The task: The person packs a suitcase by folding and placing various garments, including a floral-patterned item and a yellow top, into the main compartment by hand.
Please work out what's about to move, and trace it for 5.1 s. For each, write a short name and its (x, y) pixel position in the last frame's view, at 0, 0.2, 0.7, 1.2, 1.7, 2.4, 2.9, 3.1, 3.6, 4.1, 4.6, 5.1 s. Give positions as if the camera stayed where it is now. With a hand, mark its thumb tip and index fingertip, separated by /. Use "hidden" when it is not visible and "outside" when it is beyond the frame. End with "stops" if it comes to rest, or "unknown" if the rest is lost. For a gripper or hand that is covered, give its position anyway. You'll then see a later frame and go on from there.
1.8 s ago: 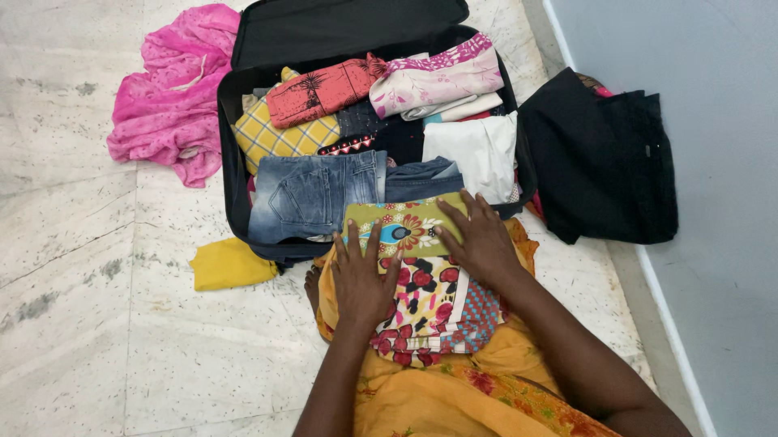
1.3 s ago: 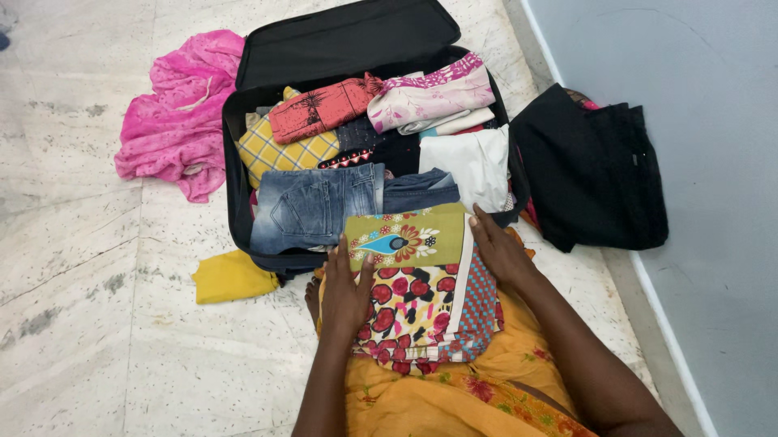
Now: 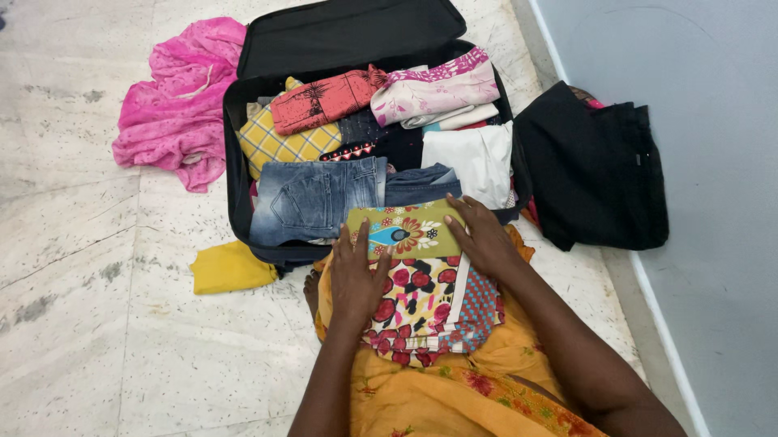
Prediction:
green and red floral-patterned garment: (419, 279) (421, 276) (415, 277) (418, 273) (412, 271) (414, 270) (419, 265) stops
left hand: (390, 250)/(363, 221) (374, 253)/(343, 230) (430, 283)/(405, 243) (387, 246)/(359, 218) (357, 240)/(328, 223) (391, 255)/(361, 228) (417, 260)/(393, 227) (401, 251)/(376, 219) (365, 245)/(329, 226) (414, 256)/(395, 222) (370, 242)/(339, 220) (439, 270)/(408, 235)
right hand: (449, 219)/(452, 195) (463, 221)/(479, 195) (427, 286)/(423, 243) (446, 219)/(448, 196) (470, 217)/(481, 201) (464, 201)/(466, 178) (416, 250)/(418, 215) (430, 226)/(431, 199) (464, 211)/(478, 179) (427, 241)/(423, 209) (457, 205)/(460, 186) (424, 272)/(418, 231)

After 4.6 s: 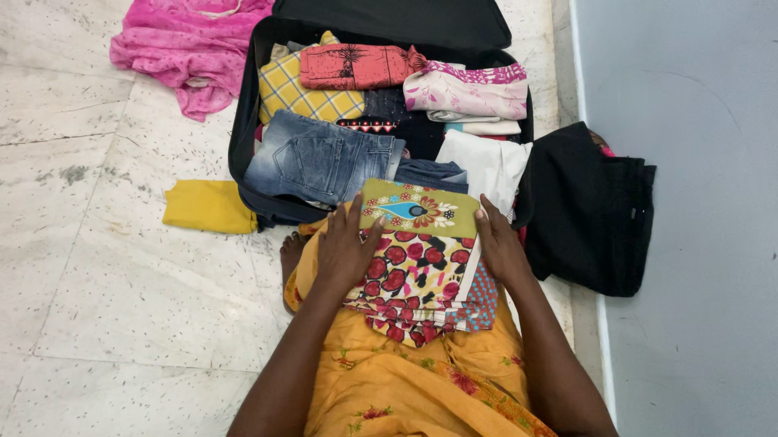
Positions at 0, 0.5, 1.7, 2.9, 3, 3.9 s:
green and red floral-patterned garment: (423, 261) (425, 258) (425, 249) (425, 260) (409, 271) (405, 268)
left hand: (384, 223)/(356, 193) (445, 270)/(423, 227) (380, 207)/(372, 193) (377, 178)/(384, 163) (336, 181)/(338, 162) (370, 217)/(354, 193)
right hand: (479, 212)/(482, 197) (426, 268)/(432, 226) (482, 224)/(483, 212) (411, 372)/(388, 319) (384, 379)/(371, 336) (462, 218)/(467, 200)

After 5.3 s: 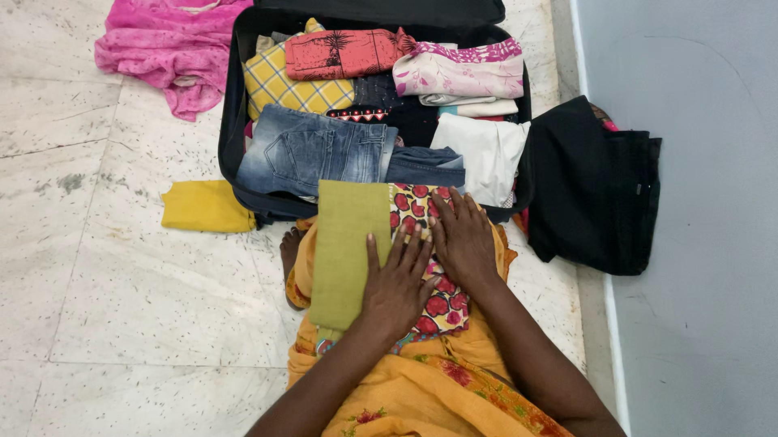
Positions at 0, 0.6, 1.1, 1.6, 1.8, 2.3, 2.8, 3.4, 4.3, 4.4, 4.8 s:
left hand: (436, 276)/(426, 234) (383, 219)/(361, 188) (399, 286)/(391, 246) (388, 213)/(370, 179) (394, 263)/(384, 220) (402, 238)/(393, 201) (406, 289)/(395, 246) (393, 233)/(385, 198) (376, 222)/(351, 186) (376, 222)/(351, 186) (382, 222)/(357, 185)
right hand: (432, 222)/(437, 194) (430, 222)/(436, 195) (403, 274)/(402, 238) (409, 212)/(413, 181) (411, 255)/(411, 218) (407, 234)/(405, 202) (407, 275)/(406, 236) (402, 224)/(398, 194) (404, 222)/(404, 187) (411, 232)/(409, 200) (458, 202)/(455, 166)

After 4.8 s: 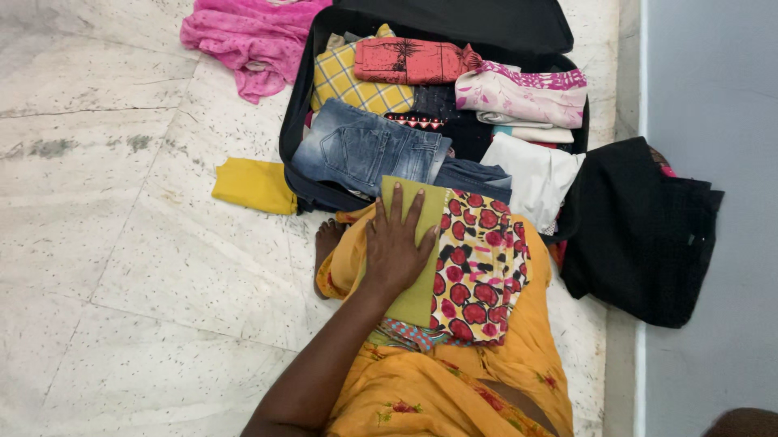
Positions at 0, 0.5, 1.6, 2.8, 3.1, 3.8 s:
green and red floral-patterned garment: (442, 262) (442, 265) (431, 262) (422, 288) (434, 291) (427, 115)
left hand: (438, 230)/(418, 191) (436, 231)/(417, 192) (431, 237)/(411, 196) (412, 280)/(394, 235) (410, 287)/(387, 232) (324, 207)/(315, 203)
right hand: (527, 221)/(529, 185) (499, 214)/(501, 177) (579, 250)/(580, 199) (472, 246)/(493, 223) (501, 276)/(511, 233) (462, 197)/(473, 177)

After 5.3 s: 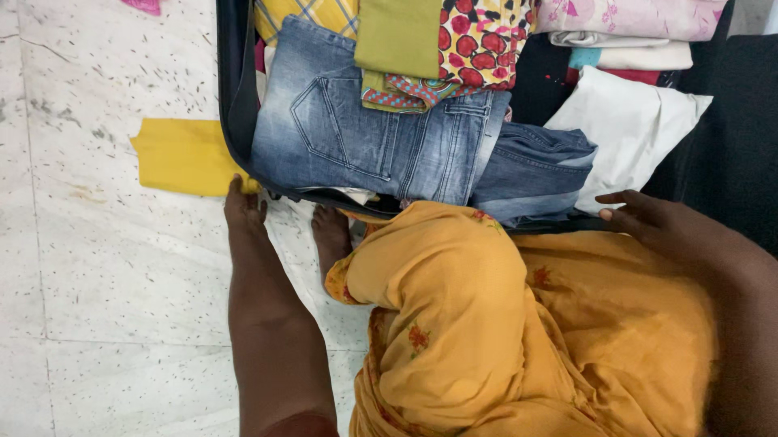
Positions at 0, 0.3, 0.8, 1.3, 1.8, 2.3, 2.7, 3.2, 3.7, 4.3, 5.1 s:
folded yellow top: (190, 157) (204, 207) outside outside outside outside outside outside outside outside outside
left hand: (233, 169)/(240, 173) (190, 234)/(185, 214) (310, 334)/(287, 275) outside/(478, 383) (571, 366)/(558, 299) (492, 290)/(459, 233) (588, 357)/(574, 292) (470, 283)/(444, 234) (585, 371)/(567, 306) (511, 286)/(483, 228) (582, 340)/(570, 280)
right hand: (603, 216)/(602, 205) (598, 213)/(598, 201) (623, 200)/(591, 179) (766, 266)/(701, 222) (580, 348)/(594, 295) (680, 282)/(679, 237) (571, 329)/(580, 279) (669, 275)/(637, 244) (544, 332)/(559, 281) (669, 257)/(633, 232) (601, 305)/(614, 260)

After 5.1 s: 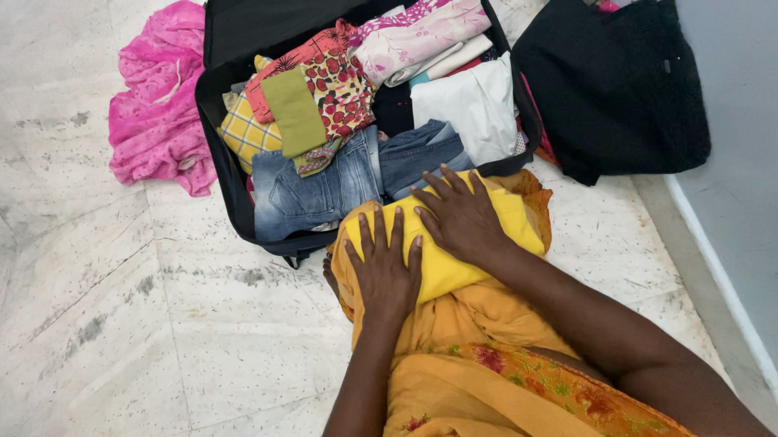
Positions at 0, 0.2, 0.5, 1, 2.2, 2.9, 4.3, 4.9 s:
folded yellow top: (440, 243) (437, 245) (446, 246) (408, 208) (427, 247) stops
left hand: (420, 240)/(397, 211) (397, 230)/(369, 206) (389, 250)/(355, 218) (341, 262)/(335, 248) (361, 237)/(339, 218) (403, 232)/(383, 205) (383, 224)/(359, 205) (425, 247)/(398, 212)
right hand: (419, 215)/(415, 188) (424, 201)/(429, 176) (458, 242)/(463, 181) (485, 206)/(462, 193) (469, 173)/(474, 170) (426, 203)/(427, 174) (443, 178)/(446, 165) (411, 237)/(410, 198)

